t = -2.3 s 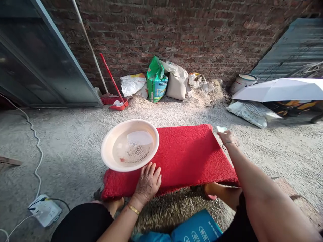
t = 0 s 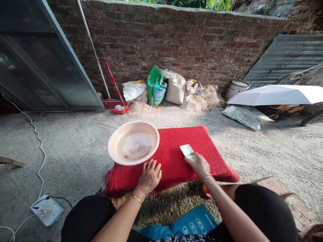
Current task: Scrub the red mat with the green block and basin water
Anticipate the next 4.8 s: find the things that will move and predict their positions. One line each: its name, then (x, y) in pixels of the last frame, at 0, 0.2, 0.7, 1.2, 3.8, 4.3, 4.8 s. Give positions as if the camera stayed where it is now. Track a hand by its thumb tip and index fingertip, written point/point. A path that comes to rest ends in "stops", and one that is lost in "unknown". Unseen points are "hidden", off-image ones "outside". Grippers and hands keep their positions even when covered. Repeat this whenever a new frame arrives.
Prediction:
light green scrubbing block: (188, 153) (166, 156) (224, 150) (168, 157) (198, 135) (184, 132) (186, 132)
left hand: (160, 171)/(161, 164) (160, 171)/(161, 165) (160, 170)/(161, 164) (160, 171)/(161, 164) (171, 167)/(172, 157) (166, 164)/(167, 153) (166, 163)/(167, 153)
right hand: (187, 158)/(191, 155) (164, 163)/(168, 158) (220, 153)/(227, 154) (169, 165)/(171, 158) (195, 139)/(200, 139) (183, 138)/(186, 137) (185, 136)/(189, 135)

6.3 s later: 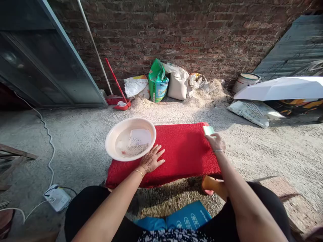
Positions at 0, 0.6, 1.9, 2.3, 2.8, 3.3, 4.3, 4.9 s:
light green scrubbing block: (184, 130) (189, 141) (225, 152) (170, 156) (209, 151) (181, 148) (208, 149) (200, 156)
left hand: (163, 160)/(164, 150) (163, 160)/(164, 150) (164, 160)/(164, 149) (165, 167)/(162, 147) (164, 162)/(163, 148) (153, 171)/(153, 159) (151, 176)/(152, 163) (154, 182)/(153, 160)

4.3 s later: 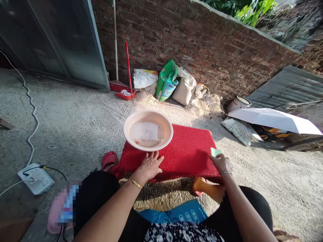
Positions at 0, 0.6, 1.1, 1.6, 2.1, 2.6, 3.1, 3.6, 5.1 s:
light green scrubbing block: (216, 153) (207, 158) (185, 143) (193, 142) (201, 141) (184, 136) (218, 143) (178, 132) (213, 133)
left hand: (161, 169)/(163, 157) (163, 175)/(165, 154) (164, 175)/(165, 153) (163, 174)/(165, 153) (168, 175)/(171, 156) unknown
right hand: (204, 156)/(209, 158) (202, 164)/(207, 164) (182, 148)/(186, 148) (190, 146)/(194, 145) (197, 146)/(201, 145) (182, 141)/(185, 139) (212, 145)/(215, 146) (176, 137)/(178, 135) (208, 135)/(211, 135)

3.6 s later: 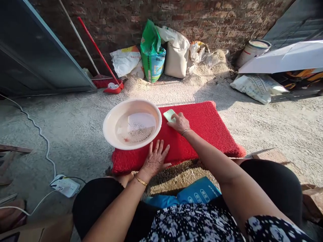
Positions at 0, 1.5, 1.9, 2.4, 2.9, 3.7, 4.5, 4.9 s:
light green scrubbing block: (170, 116) (215, 103) (167, 105) (197, 99) (179, 112) (229, 114) (205, 123) (215, 124)
right hand: (169, 122)/(172, 118) (209, 108)/(214, 107) (166, 111)/(169, 108) (194, 105)/(198, 102) (177, 118)/(181, 115) (221, 118)/(227, 118) (201, 128)/(206, 127) (208, 128)/(213, 128)

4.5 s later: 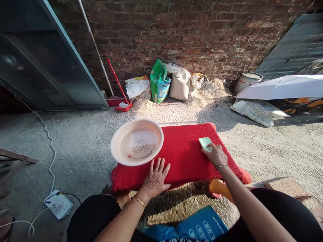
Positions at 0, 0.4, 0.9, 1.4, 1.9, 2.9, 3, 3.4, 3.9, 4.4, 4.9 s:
light green scrubbing block: (206, 144) (215, 146) (187, 152) (221, 150) (182, 160) (218, 164) (239, 165) (174, 169) (227, 157) (174, 154) (241, 151)
right hand: (202, 149)/(207, 148) (209, 150)/(214, 149) (184, 157)/(187, 154) (215, 156)/(220, 154) (182, 168)/(185, 163) (217, 173)/(219, 169) (234, 170)/(238, 169) (176, 179)/(178, 171) (226, 164)/(228, 161) (174, 162)/(176, 156) (232, 153)/(237, 152)

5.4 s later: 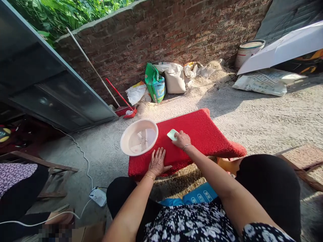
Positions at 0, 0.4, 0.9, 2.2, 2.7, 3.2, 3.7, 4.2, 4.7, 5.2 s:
light green scrubbing block: (173, 135) (225, 124) (167, 131) (195, 119) (173, 122) (194, 114) (171, 130) (207, 122) (168, 141) (213, 128)
right hand: (174, 140)/(176, 137) (217, 129)/(223, 127) (167, 137)/(169, 133) (192, 124)/(196, 121) (172, 127)/(175, 123) (191, 119)/(196, 116) (170, 135)/(174, 132) (203, 127)/(209, 125) (169, 147)/(172, 143) (209, 132)/(215, 130)

